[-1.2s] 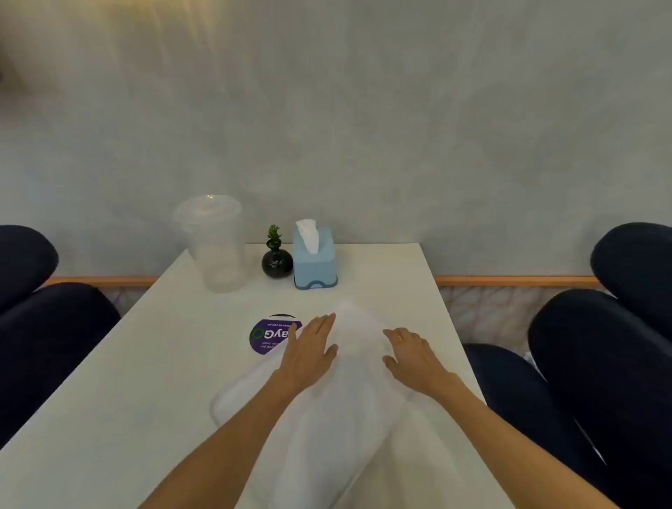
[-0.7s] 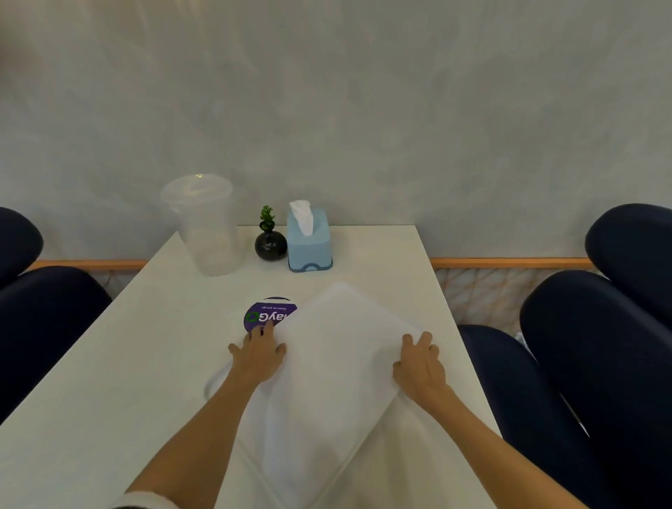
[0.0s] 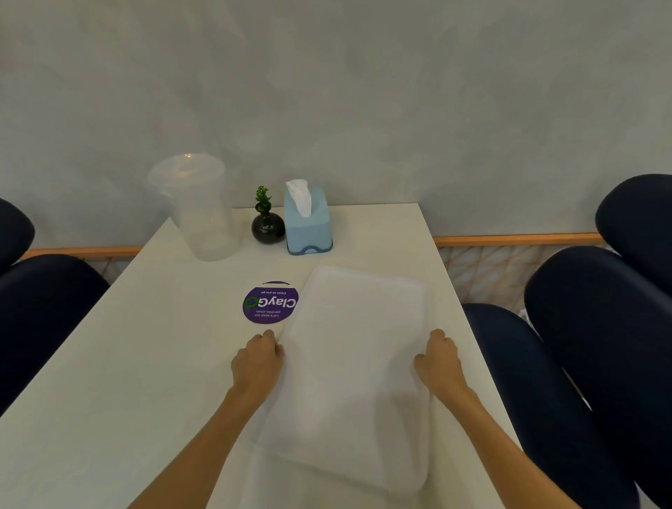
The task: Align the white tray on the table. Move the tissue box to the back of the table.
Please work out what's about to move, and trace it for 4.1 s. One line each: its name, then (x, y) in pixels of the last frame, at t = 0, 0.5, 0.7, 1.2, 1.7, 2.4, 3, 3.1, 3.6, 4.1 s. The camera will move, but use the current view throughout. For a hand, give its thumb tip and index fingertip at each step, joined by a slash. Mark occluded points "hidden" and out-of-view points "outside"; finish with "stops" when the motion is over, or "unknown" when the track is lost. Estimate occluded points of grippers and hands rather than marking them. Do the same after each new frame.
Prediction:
white plastic tray: (350, 367) (389, 366) (391, 368) (396, 370) (410, 383) stops
light blue tissue box: (308, 221) (308, 221) (308, 221) (308, 221) (308, 221) (311, 214) (331, 218) (332, 219) (346, 222) (373, 208)
left hand: (274, 342)/(269, 346) (318, 357)/(311, 364) (321, 357)/(315, 363) (323, 361)/(317, 367) (307, 277)/(293, 270) (299, 220)/(294, 219) (303, 192)/(290, 189) (305, 192)/(291, 192) (324, 206)/(311, 209) (359, 199)/(343, 205)
right hand: (424, 353)/(431, 340) (469, 351)/(462, 348) (472, 353)/(468, 346) (472, 356)/(472, 348) (420, 290)/(420, 281) (321, 210)/(333, 207) (349, 212)/(364, 202) (351, 212)/(368, 206) (364, 214)/(377, 216) (392, 199)/(399, 198)

